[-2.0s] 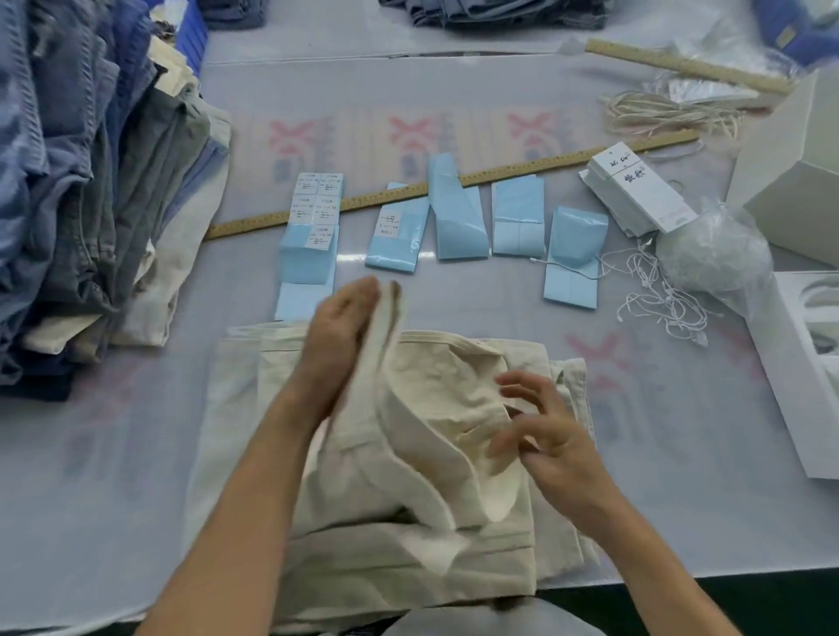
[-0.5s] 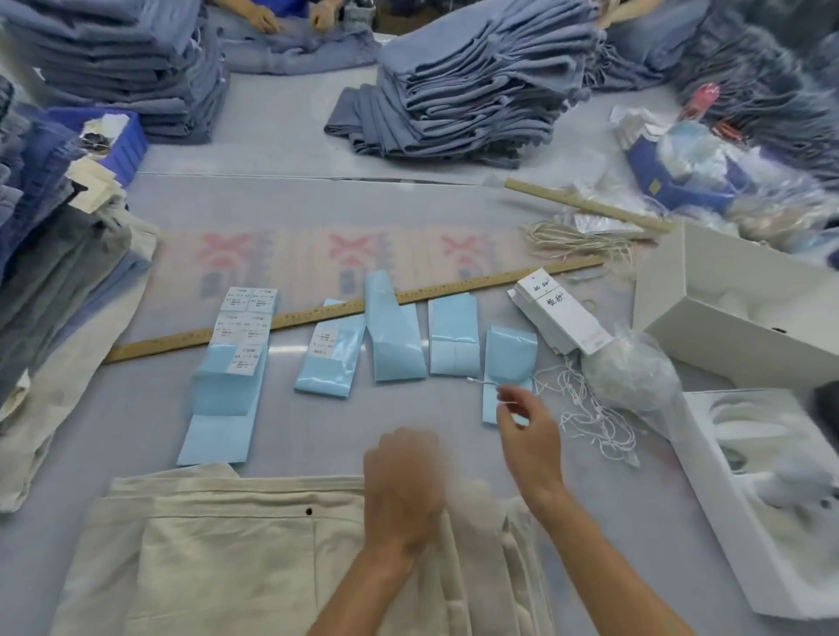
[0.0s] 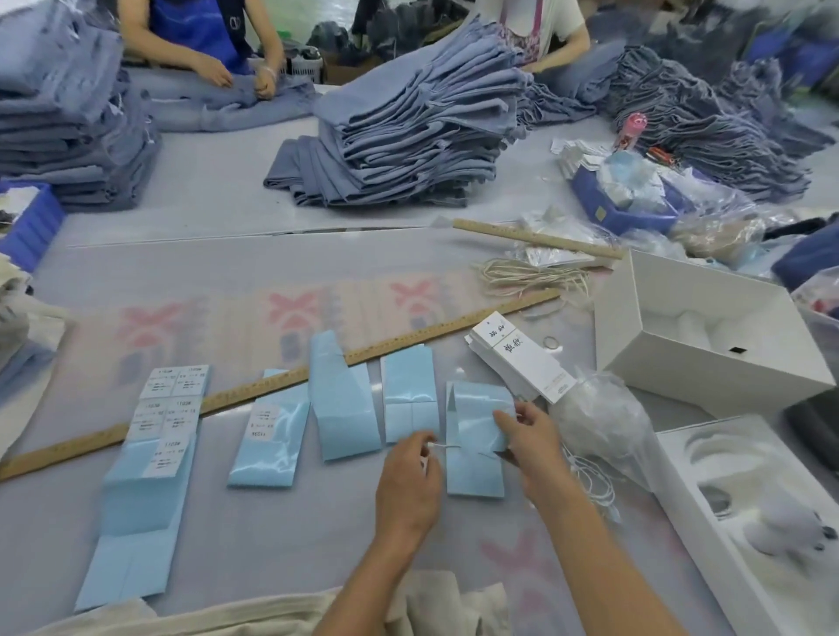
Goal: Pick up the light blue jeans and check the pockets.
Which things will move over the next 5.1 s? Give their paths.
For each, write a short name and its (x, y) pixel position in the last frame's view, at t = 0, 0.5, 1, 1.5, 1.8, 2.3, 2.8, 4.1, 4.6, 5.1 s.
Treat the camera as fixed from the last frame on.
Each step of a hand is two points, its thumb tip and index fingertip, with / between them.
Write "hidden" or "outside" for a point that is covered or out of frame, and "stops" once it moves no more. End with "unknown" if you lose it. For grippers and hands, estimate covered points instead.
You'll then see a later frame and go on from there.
light blue label backing sheet: (477, 439) (484, 507) (483, 505) (479, 510) (478, 501) (475, 428) (475, 435) stops
small white label sticker: hidden (471, 481) (471, 472) (469, 470) (494, 508) (538, 578) (423, 574) outside outside outside
left hand: (431, 450)/(437, 437) (476, 501)/(473, 490) (469, 513)/(480, 490) (458, 506)/(479, 496) (454, 509)/(472, 497) (453, 442)/(466, 433) (407, 575)/(406, 591) outside outside outside
right hand: (495, 416)/(497, 416) (513, 547)/(527, 513) (489, 503)/(485, 475) (476, 488)/(473, 486) (556, 413)/(557, 410) (554, 604)/(561, 597) (441, 598)/(436, 600) (560, 369)/(555, 373) (540, 386)/(542, 392) outside

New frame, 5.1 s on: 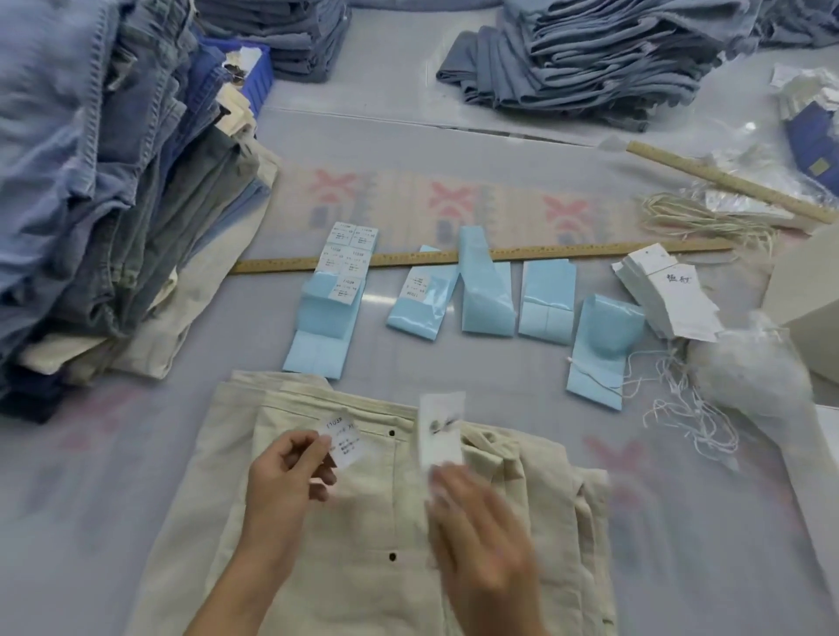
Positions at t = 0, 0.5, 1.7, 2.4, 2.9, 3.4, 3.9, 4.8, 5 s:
small white label sticker: (342, 441) (303, 439) (364, 524) (357, 510) (363, 477) (409, 467) (401, 471) stops
white hang tag with black calligraphy: (442, 439) (375, 503) (369, 521) (364, 506) (370, 474) (418, 458) (410, 460) (412, 469) (409, 473)
small bunch of white hang tags: (443, 439) (379, 500) (393, 525) (435, 495) (460, 497) (708, 295) (680, 288) (683, 295) (683, 295)
white tag string: (598, 380) (598, 380) (598, 380) (598, 380) (598, 380) (598, 380) (598, 380) (586, 360) (577, 362)
left hand: (326, 441)/(327, 447) (292, 440)/(291, 446) (364, 514)/(336, 530) (346, 513)/(336, 517) (352, 492)/(341, 493) (401, 472)/(395, 485) (389, 455)/(386, 470) (393, 476)/(386, 480) (392, 474)/(384, 483)
right hand: (440, 504)/(436, 501) (388, 548)/(390, 571) (407, 558)/(410, 537) (462, 502)/(460, 510) (497, 484)/(490, 488) (752, 309)/(742, 315) (707, 298)/(705, 305) (586, 372)/(599, 358) (584, 370)/(588, 364)

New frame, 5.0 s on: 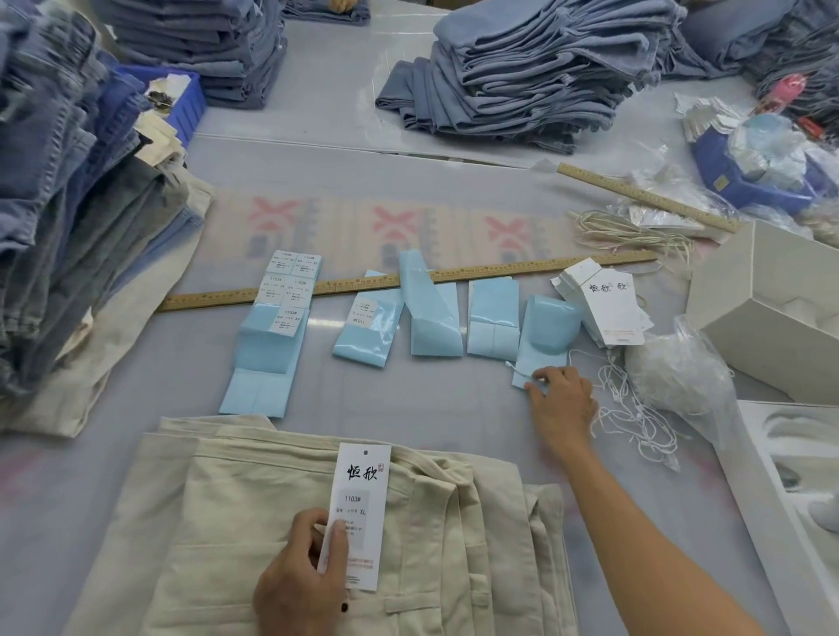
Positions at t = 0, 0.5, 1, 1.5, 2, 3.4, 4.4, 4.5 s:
small white label sticker: (351, 515) (364, 536) (364, 536) (364, 536) (367, 544) hidden hidden hidden
white hang tag with black calligraphy: (357, 515) (368, 533) (368, 533) (368, 533) (367, 543) (354, 587) outside outside
white tag string: (527, 376) (545, 396) (466, 495) hidden hidden (355, 525) outside outside
left hand: (342, 516)/(335, 527) (362, 536)/(349, 503) (422, 538)/(427, 525) (393, 578)/(405, 565) (362, 480)/(344, 468) (337, 501)/(339, 502) (431, 611)/(460, 575) (429, 610)/(429, 572)
right hand: (533, 385)/(537, 378) (526, 398)/(527, 398) (502, 466)/(494, 448) (409, 592)/(410, 545) (405, 553)/(401, 555) (355, 515)/(352, 485) outside outside

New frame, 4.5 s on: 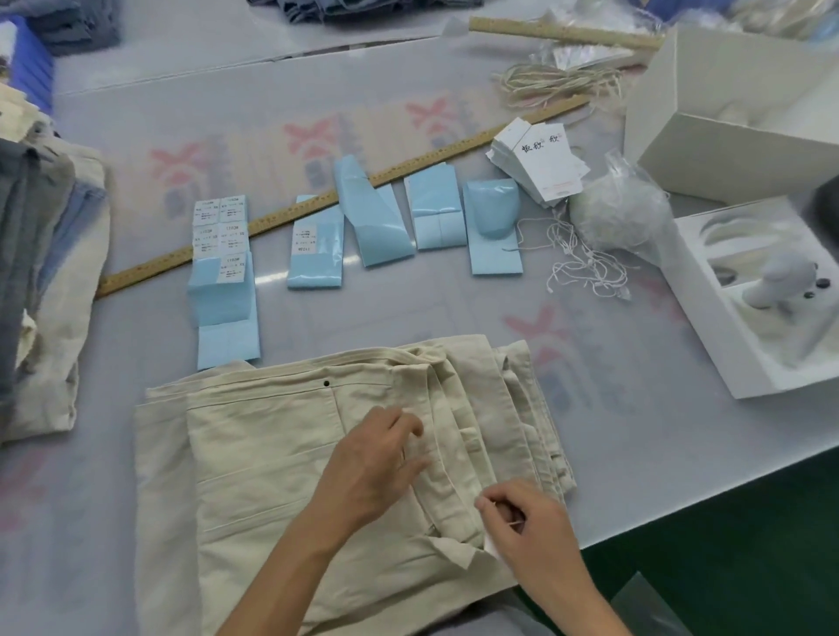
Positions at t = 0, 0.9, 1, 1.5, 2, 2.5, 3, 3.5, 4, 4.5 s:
white hang tag with black calligraphy: (494, 543) (486, 557) (487, 554) (481, 546) (442, 545) (440, 529) (439, 532) (432, 521) stops
white tag string: (511, 517) (418, 483) (418, 483) (426, 479) (439, 475) (431, 445) (410, 434) (441, 417) stops
left hand: (430, 464)/(422, 437) (396, 454)/(410, 440) (397, 457)/(410, 444) (401, 461)/(412, 442) (385, 439)/(389, 442) (407, 423)/(403, 423) (404, 435)/(399, 431) (414, 430)/(414, 422) (423, 422)/(432, 412) (430, 423)/(415, 398)
right hand: (478, 508)/(478, 519) (405, 482)/(404, 498) (404, 485)/(405, 500) (412, 476)/(407, 484) (430, 477)/(420, 465) (468, 471)/(463, 458) (414, 426)/(413, 428) (444, 411)/(439, 394) stops

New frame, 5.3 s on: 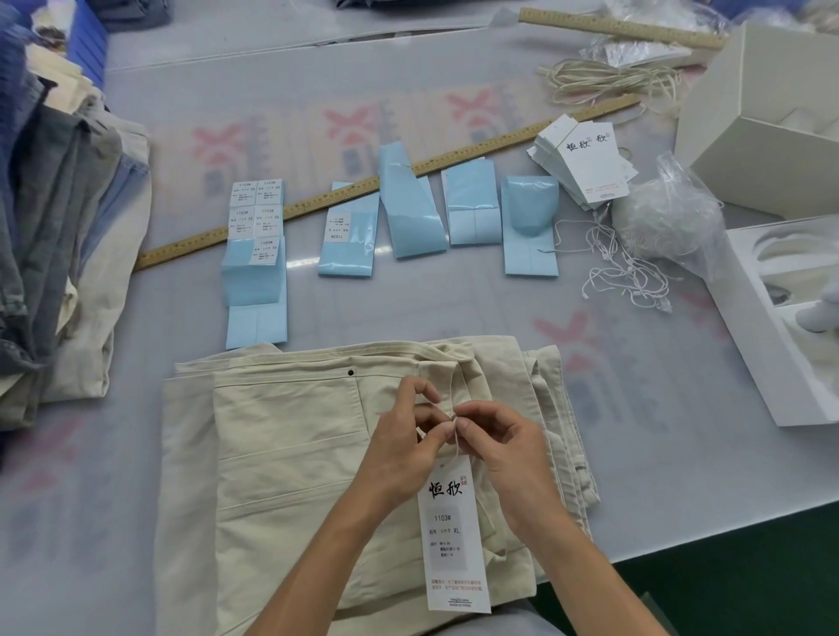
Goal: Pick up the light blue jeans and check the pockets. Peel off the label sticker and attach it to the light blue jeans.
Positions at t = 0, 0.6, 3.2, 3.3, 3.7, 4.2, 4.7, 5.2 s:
light blue folded jeans: hidden hidden hidden hidden outside (247, 408) (312, 465) (328, 470)
left hand: (451, 424)/(438, 402) (457, 428)/(439, 423) unknown
right hand: (455, 423)/(455, 409) (460, 429)/(457, 412) outside outside unknown

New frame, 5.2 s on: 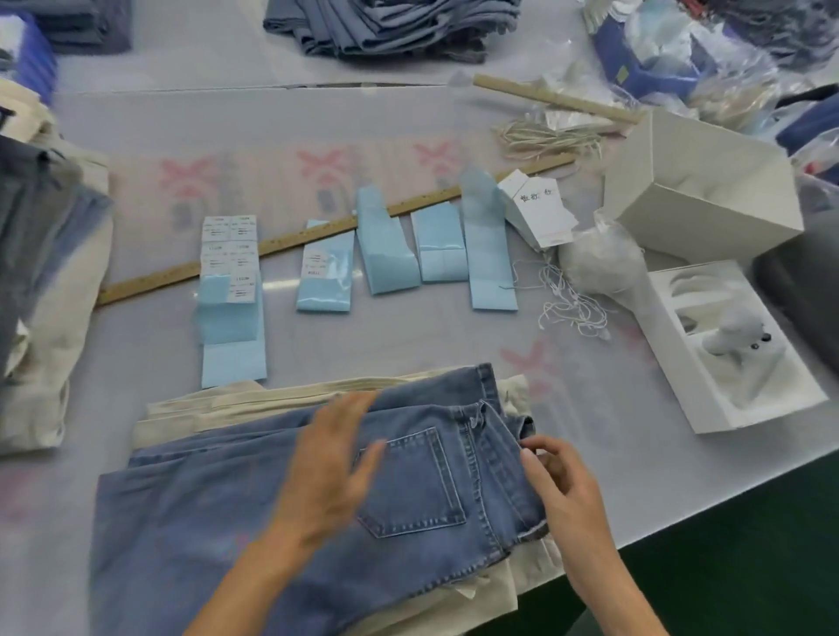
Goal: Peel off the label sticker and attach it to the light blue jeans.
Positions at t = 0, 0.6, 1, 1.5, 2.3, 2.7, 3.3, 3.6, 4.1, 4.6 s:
light blue folded jeans: (328, 505) (353, 505) (369, 528) (365, 530) (360, 517) (357, 512) (352, 515) (350, 517) (351, 516) (339, 515)
left hand: (382, 439)/(374, 394) (448, 502)/(457, 480) (447, 561)/(457, 542) (451, 452)/(426, 485) (470, 476)/(456, 485) (446, 487)/(462, 485) (426, 491)/(471, 457) (532, 542)/(520, 490) (409, 491)/(446, 458) (450, 411)/(441, 440)
right hand: (521, 458)/(517, 447) (532, 464)/(533, 441) (500, 520)/(488, 475) (493, 518)/(490, 478) (546, 542)/(548, 537) (528, 590)/(532, 590) (512, 575)/(499, 548) (539, 526)/(535, 501) (526, 530)/(516, 488) (517, 460)/(513, 445)

